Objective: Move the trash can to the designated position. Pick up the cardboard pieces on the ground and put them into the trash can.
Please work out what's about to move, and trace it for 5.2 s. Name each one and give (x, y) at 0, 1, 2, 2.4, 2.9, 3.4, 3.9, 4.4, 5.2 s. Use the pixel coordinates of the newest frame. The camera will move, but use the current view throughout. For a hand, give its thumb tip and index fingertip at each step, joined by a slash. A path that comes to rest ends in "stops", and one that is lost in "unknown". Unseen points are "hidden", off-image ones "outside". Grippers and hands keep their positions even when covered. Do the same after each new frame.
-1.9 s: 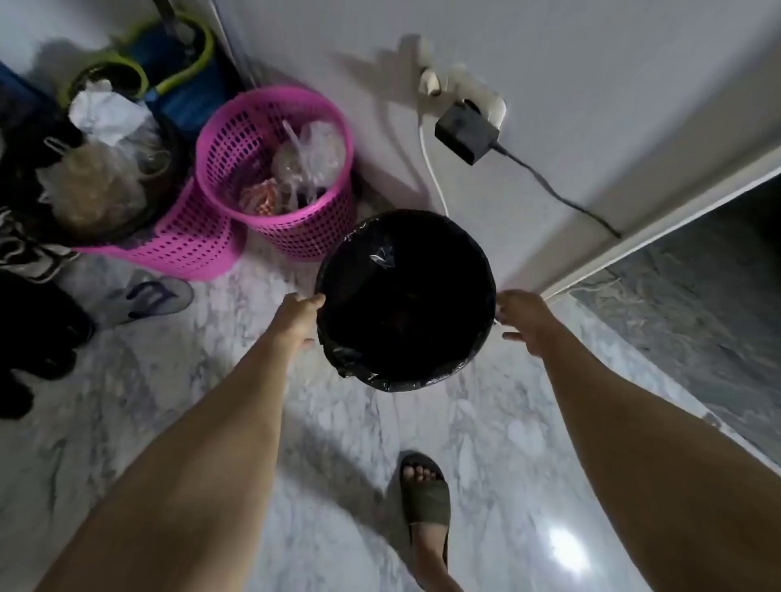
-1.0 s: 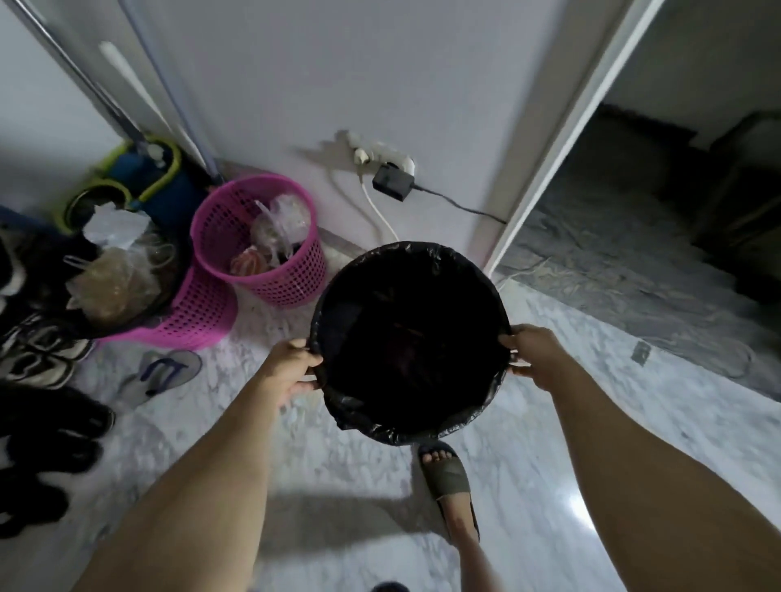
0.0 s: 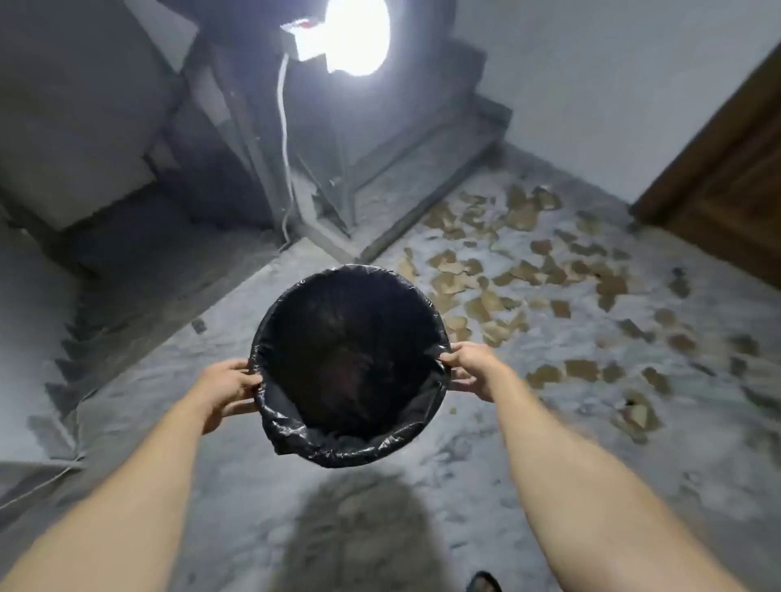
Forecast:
pink trash can with black liner: (350, 365) (772, 567) (722, 576) (741, 572) stops
bunch of cardboard scraps with a red and black printed piece: hidden (565, 452) (565, 452) (565, 452) (565, 452) (564, 448) (576, 461) (599, 451) (588, 463)
bunch of plain brown cardboard scraps: hidden hidden (556, 376) (556, 376) (556, 376) (529, 409) (519, 426) (545, 405) (500, 449)
left hand: (259, 386)/(267, 369) outside outside/(777, 498) (754, 461)/(737, 444) (565, 416)/(567, 390) (532, 413)/(535, 394) (529, 434)/(530, 420) (550, 415)/(543, 403) (502, 461)/(495, 454)
right hand: (444, 364)/(439, 358) outside outside outside (605, 443)/(617, 430) (566, 456)/(575, 438) (575, 445)/(584, 439) (607, 443)/(609, 442) (595, 453)/(601, 451)

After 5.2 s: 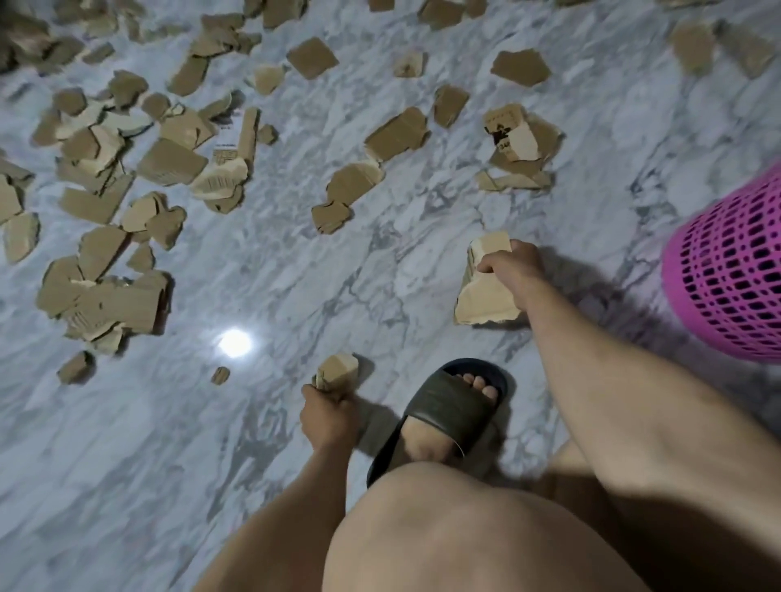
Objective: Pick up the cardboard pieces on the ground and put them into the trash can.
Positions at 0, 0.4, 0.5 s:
bunch of cardboard scraps with a red and black printed piece: (487, 283) (508, 244) (508, 231)
bunch of plain brown cardboard scraps: (337, 375) (357, 254) (377, 222)
left hand: (344, 399)/(326, 395) (382, 275)/(369, 267) (402, 235)/(381, 222)
right hand: (479, 264)/(489, 251) (511, 217)/(523, 208) (509, 202)/(522, 192)

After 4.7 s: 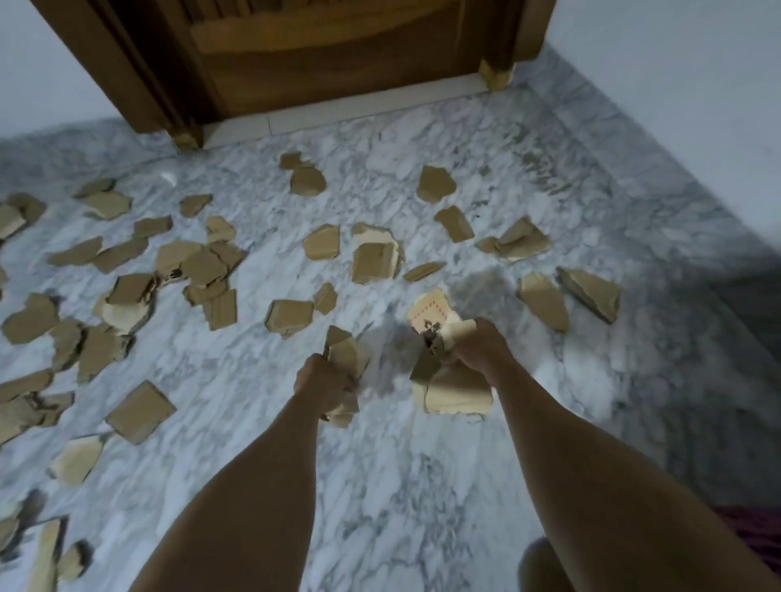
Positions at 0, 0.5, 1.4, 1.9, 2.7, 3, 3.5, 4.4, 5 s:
bunch of cardboard scraps with a red and black printed piece: (448, 360) (529, 316) (574, 294) (566, 289) (494, 276) (480, 228) (439, 240) (424, 241) (392, 276)
bunch of plain brown cardboard scraps: (342, 370) (452, 277) (529, 242) (476, 238) (449, 273) (426, 249) (375, 246) (336, 254) (305, 322)
left hand: (355, 383)/(333, 373) (462, 292)/(452, 279) (530, 254)/(529, 226) (485, 247)/(471, 234) (443, 278)/(426, 261) (427, 255)/(410, 250) (385, 253)/(358, 244) (355, 254)/(340, 251) (317, 331)/(273, 317)
right hand: (436, 359)/(456, 335) (516, 311)/(546, 298) (576, 282)/(602, 257) (561, 287)/(576, 270) (489, 270)/(500, 249) (472, 228)/(483, 219) (431, 235)/(465, 219) (413, 240)/(428, 229) (379, 276)/(394, 263)

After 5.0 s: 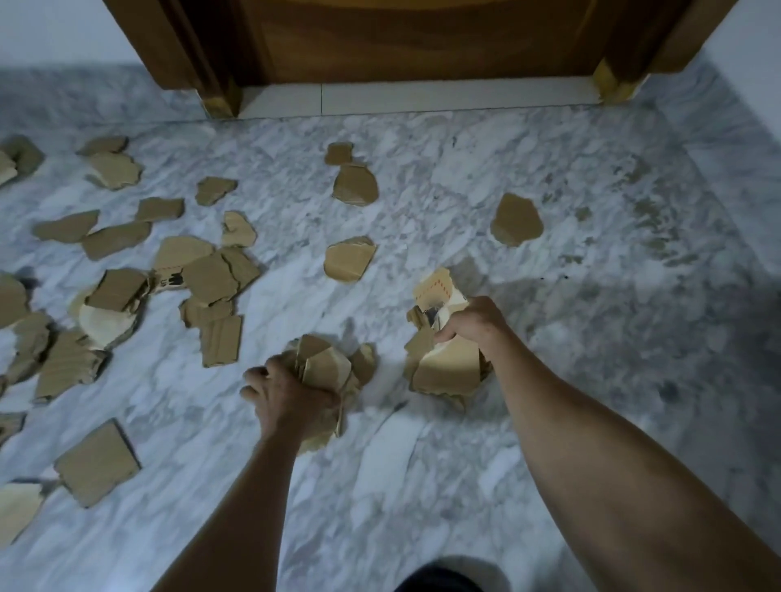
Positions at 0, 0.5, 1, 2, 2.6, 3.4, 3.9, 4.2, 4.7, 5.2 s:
bunch of cardboard scraps with a red and black printed piece: (444, 344) (420, 349) (398, 388) (386, 416) (440, 337) (491, 234) (484, 248) (463, 224) (355, 165) (358, 202)
bunch of plain brown cardboard scraps: (322, 385) (324, 376) (311, 372) (313, 364) (330, 340) (355, 264) (369, 250) (368, 249) (250, 185) (258, 221)
left hand: (336, 402)/(283, 368) (319, 387)/(292, 362) (308, 380)/(283, 355) (307, 364)/(290, 349) (356, 345)/(316, 320) (376, 271)/(323, 256) (390, 253)/(340, 243) (391, 246)/(358, 247) (272, 178)/(249, 187) (264, 223)/(236, 223)
right hand: (429, 346)/(448, 322) (408, 357)/(414, 326) (391, 390)/(398, 357) (378, 421)/(375, 364) (428, 338)/(437, 313) (478, 220)/(506, 215) (481, 235)/(527, 225) (450, 214)/(475, 210) (342, 153)/(359, 149) (340, 199)/(359, 162)

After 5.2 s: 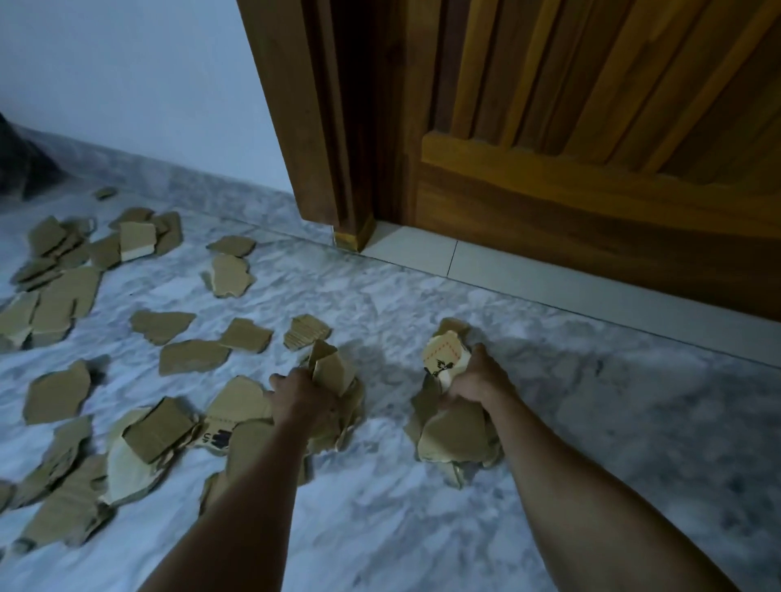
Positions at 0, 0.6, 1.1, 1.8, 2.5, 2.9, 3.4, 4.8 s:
bunch of cardboard scraps with a red and black printed piece: (453, 409) (458, 368) (456, 373) (443, 397) (321, 424) (306, 538) (294, 555) (258, 452)
bunch of plain brown cardboard scraps: (332, 393) (315, 335) (319, 333) (335, 348) (161, 460) outside outside (203, 575)
left hand: (337, 401)/(310, 385) (337, 344)/(304, 319) (326, 341)/(296, 317) (338, 365)/(315, 331) (177, 461)/(165, 449) outside outside/(176, 569) (191, 554)/(170, 553)
right hand: (433, 404)/(469, 353) (436, 363)/(455, 313) (431, 368)/(456, 314) (419, 391)/(461, 334) (293, 427)/(302, 388) (276, 560)/(256, 472) (285, 572)/(270, 509) (236, 466)/(266, 391)

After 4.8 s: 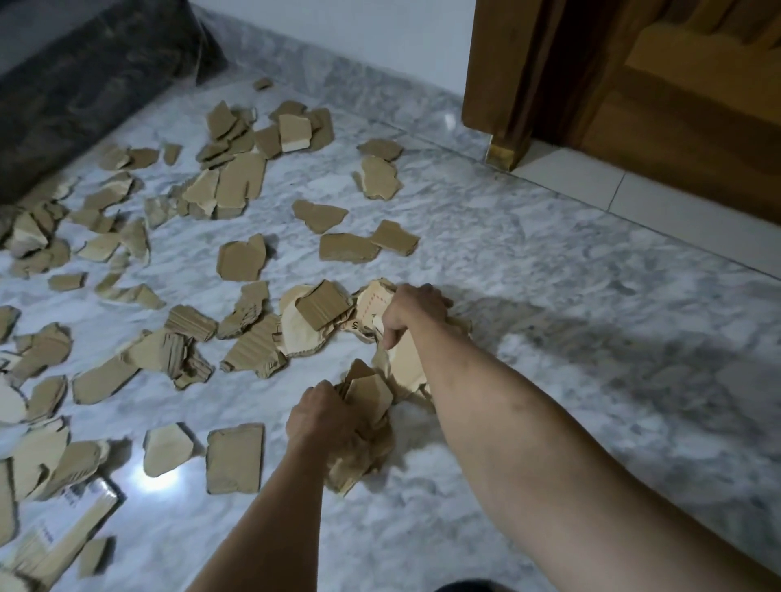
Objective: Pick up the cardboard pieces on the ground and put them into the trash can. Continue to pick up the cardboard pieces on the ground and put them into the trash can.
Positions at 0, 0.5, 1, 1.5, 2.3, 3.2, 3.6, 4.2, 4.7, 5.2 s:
bunch of cardboard scraps with a red and black printed piece: (400, 342) (411, 355) (432, 375) (516, 353) hidden hidden hidden hidden hidden hidden
bunch of plain brown cardboard scraps: (359, 424) (346, 408) (361, 396) (421, 338) hidden hidden hidden hidden hidden hidden
left hand: (353, 405)/(332, 401) (366, 399)/(335, 385) (383, 406)/(375, 377) (470, 341)/(449, 319) unknown
right hand: (391, 347)/(413, 291) (409, 370)/(394, 297) (422, 388)/(412, 334) (518, 342)/(533, 314) unknown

